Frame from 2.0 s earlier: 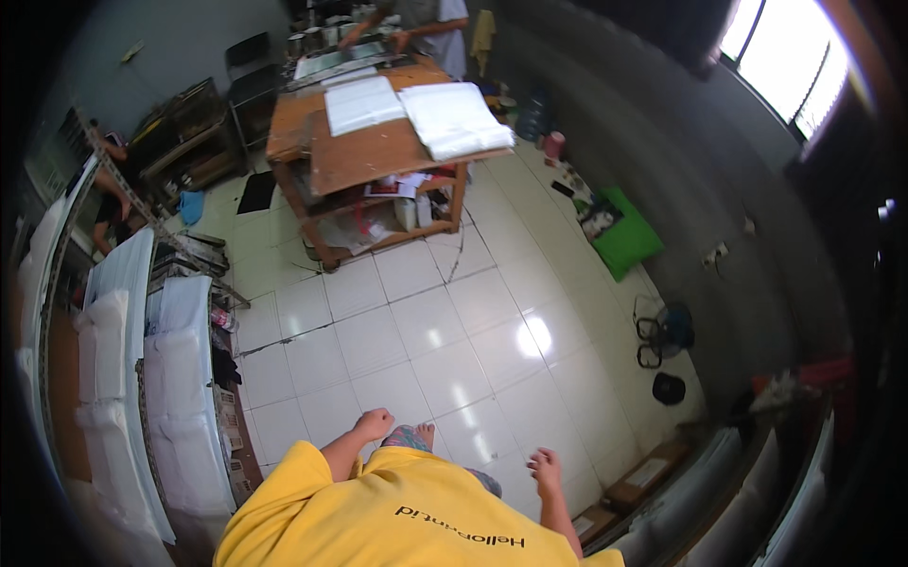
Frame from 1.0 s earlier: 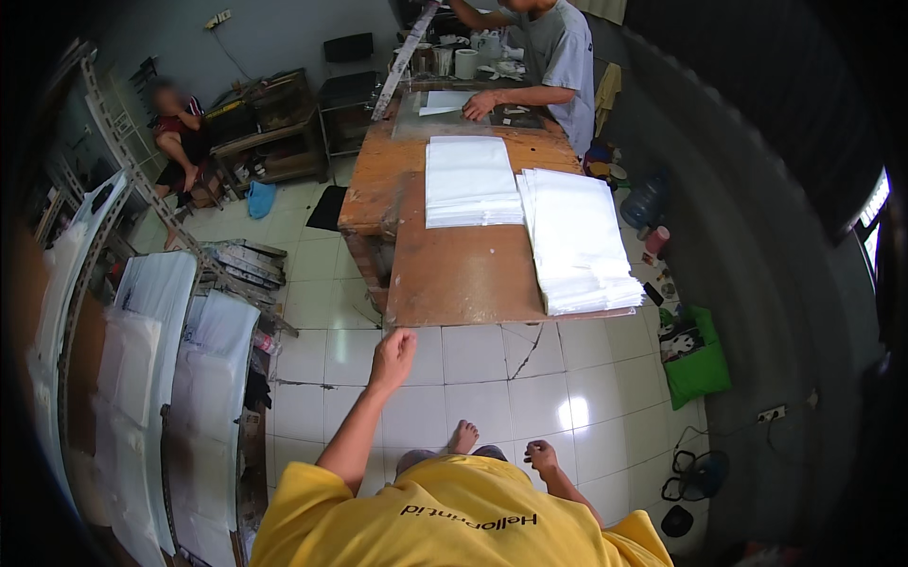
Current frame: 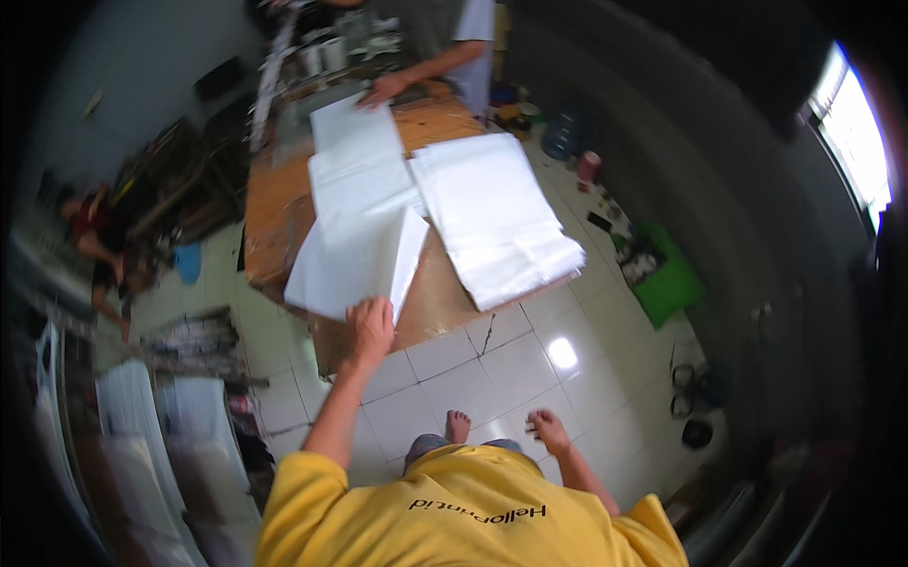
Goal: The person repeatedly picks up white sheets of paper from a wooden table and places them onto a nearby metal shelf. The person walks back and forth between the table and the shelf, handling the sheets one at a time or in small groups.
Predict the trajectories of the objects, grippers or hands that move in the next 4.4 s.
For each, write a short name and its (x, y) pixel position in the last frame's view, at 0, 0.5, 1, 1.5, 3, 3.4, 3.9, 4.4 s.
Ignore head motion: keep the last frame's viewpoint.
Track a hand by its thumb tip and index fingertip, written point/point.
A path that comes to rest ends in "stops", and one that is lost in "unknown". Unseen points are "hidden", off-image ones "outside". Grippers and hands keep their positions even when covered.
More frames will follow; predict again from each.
white sheet: (355, 262) (487, 445) outside outside hidden hidden hidden hidden
left hand: (388, 304)/(386, 307) (476, 488)/(473, 485) (424, 522)/(418, 517) (465, 552)/(461, 552) (413, 506)/(410, 501) (389, 474)/(390, 469) (364, 332)/(353, 311) (374, 325)/(359, 300)
right hand: (531, 416)/(529, 417) (500, 470)/(503, 464) outside outside (527, 526)/(528, 521) (528, 475)/(529, 473) (518, 416)/(518, 415) (514, 458)/(516, 455)

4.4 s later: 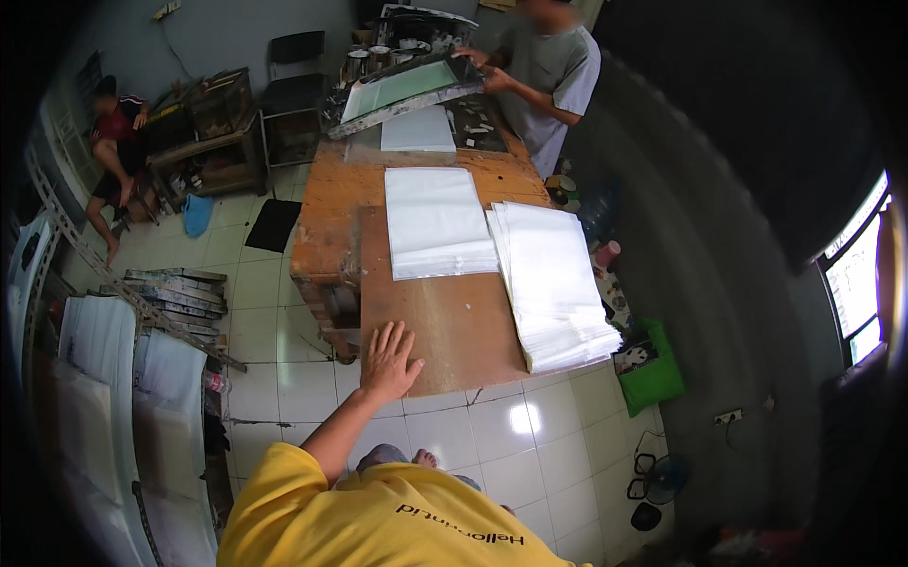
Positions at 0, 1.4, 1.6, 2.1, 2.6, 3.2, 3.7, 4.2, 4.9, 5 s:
white sheet: (417, 129) (413, 241) (430, 309) (467, 508) outside hidden hidden hidden hidden hidden
left hand: (419, 361)/(409, 332) (408, 287)/(402, 290) (437, 378)/(429, 380) outside/(439, 565) outside outside outside outside outside outside
right hand: (493, 507)/(494, 505) (457, 519)/(456, 518) (467, 486)/(462, 484) (466, 563)/(471, 558) outside unknown

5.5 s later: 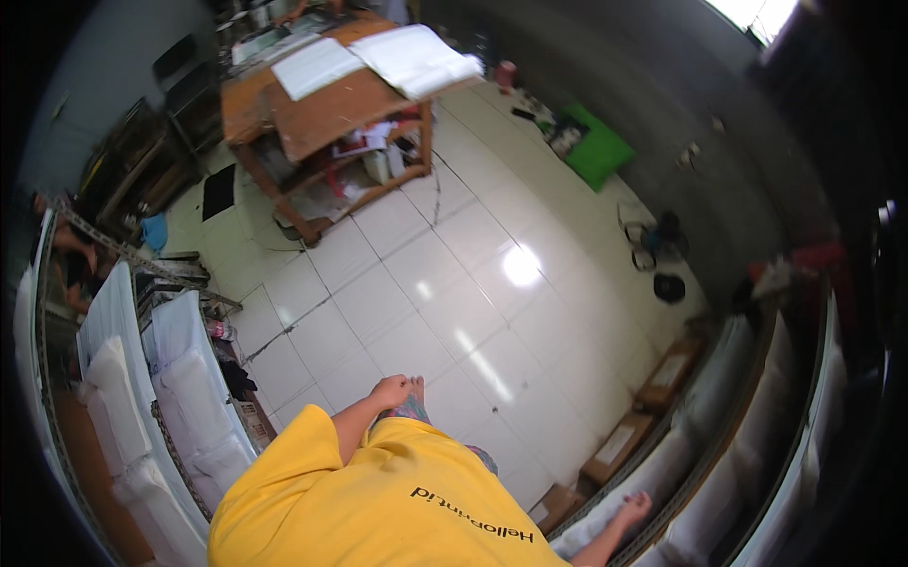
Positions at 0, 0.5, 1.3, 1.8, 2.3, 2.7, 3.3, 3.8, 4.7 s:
white sheet: hidden (278, 32) (278, 32) (278, 32) (278, 32) (268, 66) (338, 67) (447, 279) outside
left hand: (411, 384)/(406, 385) (329, 271)/(333, 275) (322, 134)/(314, 129) (306, 106)/(295, 97) (303, 101)/(299, 90) (311, 83)/(308, 85) (380, 171)/(387, 158) (384, 308)/(398, 295) (425, 391)/(420, 391)
right hand: (637, 496)/(641, 492) (467, 331)/(468, 331) (462, 180)/(461, 182) (487, 233)/(488, 237) (486, 231)/(486, 235) (504, 273)/(506, 278) (403, 144)/(411, 142) (472, 330)/(477, 325) outside

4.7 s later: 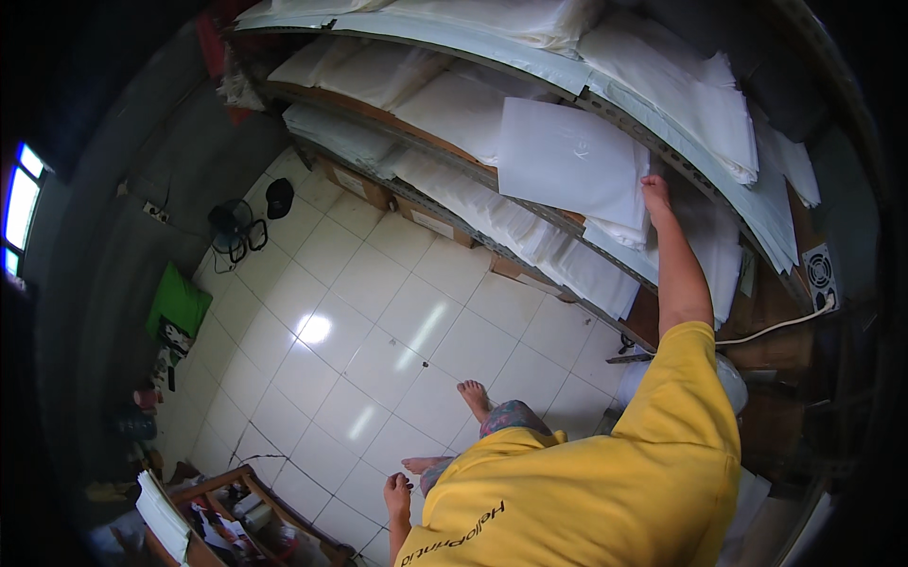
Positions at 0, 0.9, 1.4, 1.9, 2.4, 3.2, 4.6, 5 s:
white sheet: (572, 163) (604, 160) hidden hidden hidden hidden hidden hidden
left hand: (401, 476)/(405, 476) (397, 491)/(401, 491) (302, 533)/(302, 529) outside outside outside outside (241, 563)/(235, 556)
right hand: (644, 186)/(641, 179) (655, 192)/(665, 185) (398, 397)/(398, 390) (305, 441)/(308, 435) (261, 438)/(265, 437) (269, 435)/(271, 431) (215, 559)/(217, 560) (215, 566)/outside

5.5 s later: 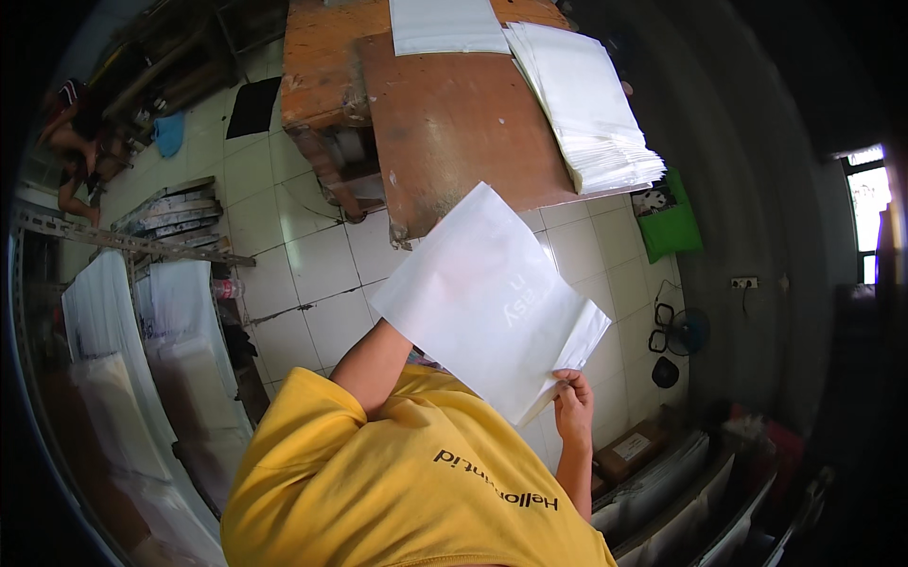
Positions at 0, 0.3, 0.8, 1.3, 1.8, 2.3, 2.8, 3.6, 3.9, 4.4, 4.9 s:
white sheet: (490, 301) (508, 309) (542, 323) (571, 365) (581, 362) (605, 313) (582, 323) (557, 304) (560, 320) (562, 333) (584, 386)
white sheet: outside outside outside outside outside outside outside outside outside (421, 28) (411, 31)
left hand: (451, 226)/(486, 233) (453, 219)/(497, 230) (449, 209)/(483, 213) (425, 184)/(437, 179) (461, 164)/(459, 159) (471, 162)/(463, 148) (481, 137)/(470, 121) (488, 139)/(479, 127) (485, 136)/(478, 126) (466, 83)/(463, 48) (442, 84)/(436, 78)
right hand: (561, 382)/(557, 374) (566, 386)/(563, 378) (573, 393)/(572, 384) (565, 399)/(569, 390) (561, 378)/(562, 372) (585, 340)/(584, 334) (571, 355)/(570, 352) (560, 342)/(564, 336) (557, 351)/(561, 345) (549, 367)/(553, 360) (525, 386)/(531, 379)

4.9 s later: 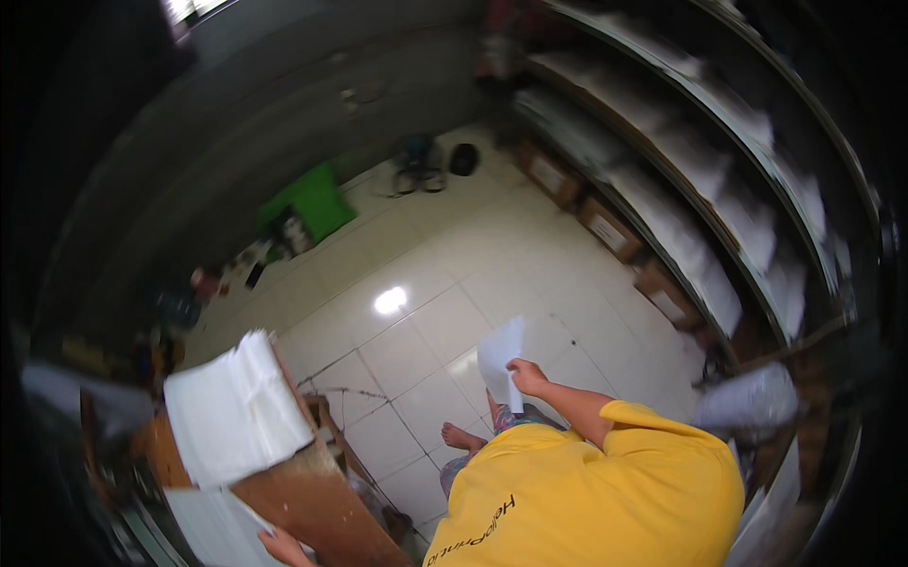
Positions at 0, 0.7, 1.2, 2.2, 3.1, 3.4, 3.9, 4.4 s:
white sheet: (502, 361) (683, 343) (762, 236) (777, 318) (809, 276) (809, 276) hidden hidden
white sheet: (227, 527) (395, 339) (572, 296) (675, 356) (722, 304) (772, 273) (776, 307) hidden
left hand: (270, 527)/(267, 528) (481, 339)/(450, 334) (604, 310)/(599, 313) (714, 340)/(710, 330) (745, 330)/(744, 318) (769, 327)/(767, 314) (662, 405)/(657, 409) (639, 414)/(629, 416)
right hand: (517, 374)/(509, 367) (651, 345)/(644, 343) (747, 259)/(743, 256) (811, 293)/(809, 292) (754, 311)/(749, 308) (784, 286)/(782, 282) (796, 327)/(797, 326) (749, 309)/(749, 305)

